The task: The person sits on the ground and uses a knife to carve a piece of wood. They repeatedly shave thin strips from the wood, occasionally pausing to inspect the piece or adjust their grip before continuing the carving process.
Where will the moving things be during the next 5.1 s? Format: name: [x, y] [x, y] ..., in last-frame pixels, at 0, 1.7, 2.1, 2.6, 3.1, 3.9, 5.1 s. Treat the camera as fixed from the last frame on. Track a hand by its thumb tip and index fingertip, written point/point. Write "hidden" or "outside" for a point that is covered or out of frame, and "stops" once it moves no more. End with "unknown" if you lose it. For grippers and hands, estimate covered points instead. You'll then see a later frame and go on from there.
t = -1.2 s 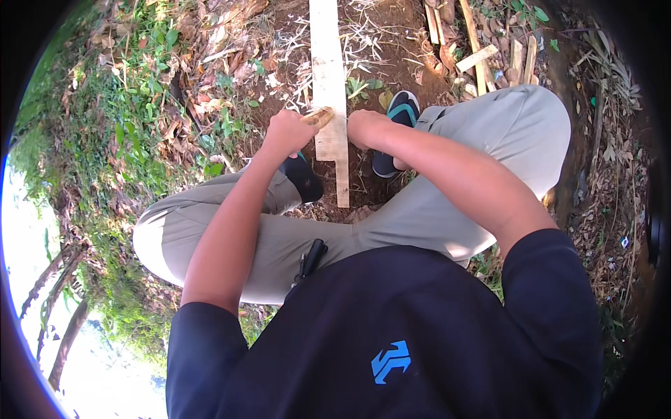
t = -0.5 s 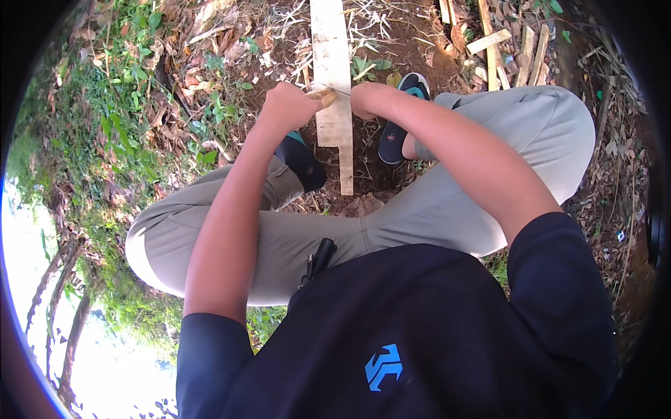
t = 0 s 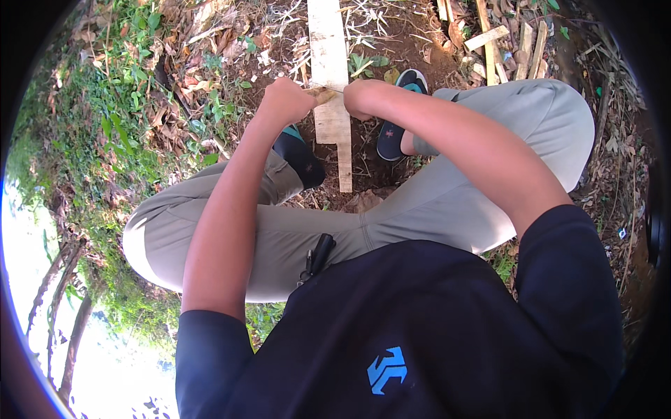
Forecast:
left hand: [312, 98]/[296, 103] [311, 112]/[306, 108] [311, 109]/[305, 105] [312, 112]/[305, 108] [314, 109]/[303, 104] [323, 105]/[302, 113] [314, 104]/[304, 112]
right hand: [372, 112]/[368, 109] [382, 103]/[384, 107] [376, 118]/[373, 118] [359, 113]/[356, 108] [379, 111]/[379, 113] [375, 117]/[372, 116] [368, 122]/[368, 124]

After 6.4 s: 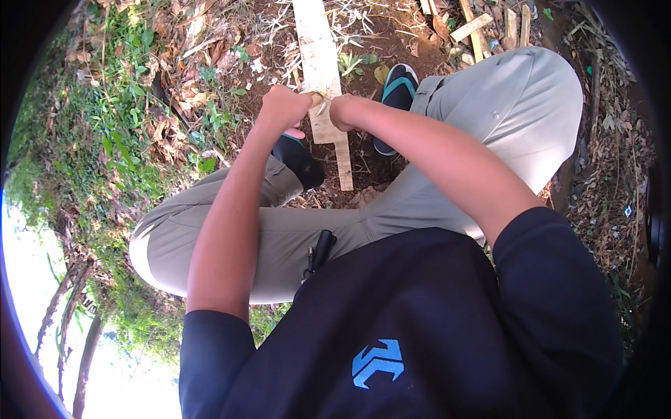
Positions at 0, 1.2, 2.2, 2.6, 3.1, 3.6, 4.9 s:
left hand: [310, 102]/[302, 112] [312, 103]/[305, 121] [307, 97]/[298, 109] [302, 92]/[297, 101] [305, 92]/[298, 101] [308, 90]/[300, 98] [306, 93]/[299, 105]
right hand: [354, 123]/[353, 125] [350, 123]/[349, 118] [354, 121]/[351, 120] [348, 125]/[348, 117] [356, 108]/[357, 109] [356, 123]/[359, 125] [358, 113]/[357, 112]

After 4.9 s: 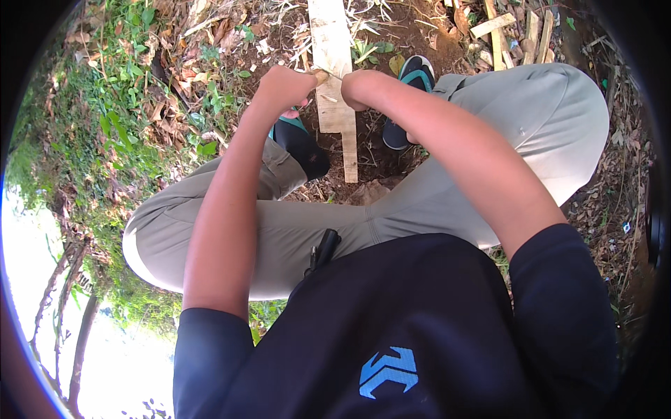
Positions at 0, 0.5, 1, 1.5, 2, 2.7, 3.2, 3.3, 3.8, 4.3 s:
short wood piece: [319, 76] [315, 74] [316, 82] [317, 81] [281, 21] outside outside outside outside outside
curved-blade knife: [334, 75] [333, 68] [336, 74] [349, 60] [343, 69] outside [365, 44] [404, 17] hidden hidden
left hand: [312, 81]/[304, 94] [307, 76]/[302, 92] [310, 82]/[306, 96] [311, 82]/[306, 95] [283, 33]/[272, 42] outside [269, 3]/outside [273, 1]/outside outside [331, 16]/outside
right hand: [366, 104]/[365, 102] [360, 92]/[358, 87] [369, 102]/[370, 101] [371, 73]/[372, 68] [361, 76]/[376, 72] [390, 11]/[401, 15] [380, 47]/[389, 52] [399, 27]/[408, 35] outside outside

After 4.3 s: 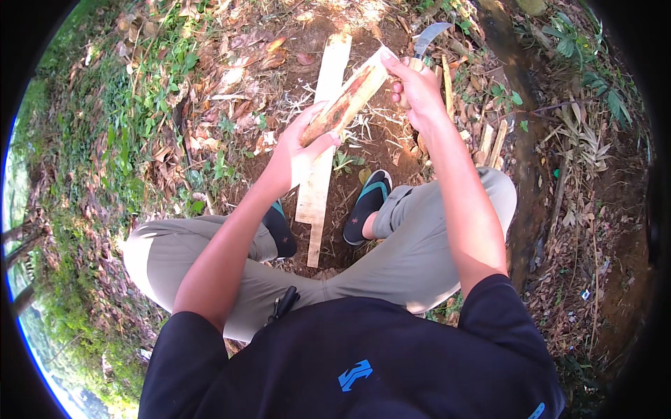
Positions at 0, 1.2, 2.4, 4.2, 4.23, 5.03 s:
short wood piece: [349, 97] [326, 125] [308, 190] stops
curved-blade knife: [423, 46] [374, 75] [323, 193] [322, 188] stops
left hand: [337, 136]/[329, 107] [312, 161]/[302, 148] [302, 203]/[293, 196] [301, 209]/[293, 199] stops
right hand: [384, 57]/[394, 66] [354, 97]/[356, 102] [337, 225]/[336, 220] [339, 209]/[336, 204] [338, 208]/[335, 202] [347, 213]/[344, 209]

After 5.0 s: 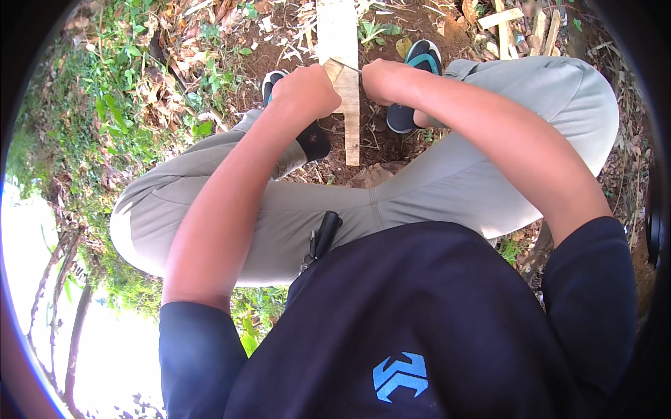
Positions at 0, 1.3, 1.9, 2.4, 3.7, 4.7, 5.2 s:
left hand: [319, 97]/[312, 91] [322, 92]/[314, 89] [323, 84]/[314, 80] [321, 87]/[311, 81] [317, 90]/[310, 86] [315, 87]/[308, 82] [320, 92]/[311, 85]
right hand: [387, 97]/[382, 91] [398, 88]/[394, 87] [379, 96]/[378, 88] [386, 71]/[380, 63] [387, 70]/[385, 72] [383, 76]/[380, 74] [377, 98]/[371, 88]

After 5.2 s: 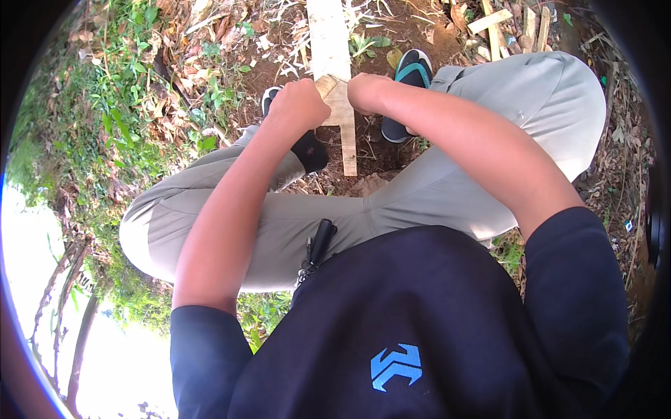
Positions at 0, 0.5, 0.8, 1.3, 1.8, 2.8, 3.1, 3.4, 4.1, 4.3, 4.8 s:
curved-blade knife: [339, 80] [342, 80] [340, 81] [343, 80] [338, 81] [340, 76] [339, 72] [338, 77] [340, 77] [338, 78] [343, 60]
left hand: [315, 106]/[307, 100] [314, 104]/[308, 102] [317, 110]/[311, 105] [321, 109]/[316, 105] [315, 107]/[309, 104] [319, 101]/[306, 96] [315, 103]/[305, 96] [316, 105]/[307, 98] [311, 93]/[302, 94] [311, 93]/[302, 93] [321, 109]/[305, 100]
right hand: [371, 109]/[365, 100] [387, 101]/[384, 100] [383, 105]/[381, 105] [386, 94]/[392, 99] [366, 107]/[366, 93] [364, 93]/[361, 86] [379, 86]/[374, 84] [377, 96]/[377, 99] [370, 100]/[365, 93] [369, 98]/[363, 95] [363, 63]/[367, 60]

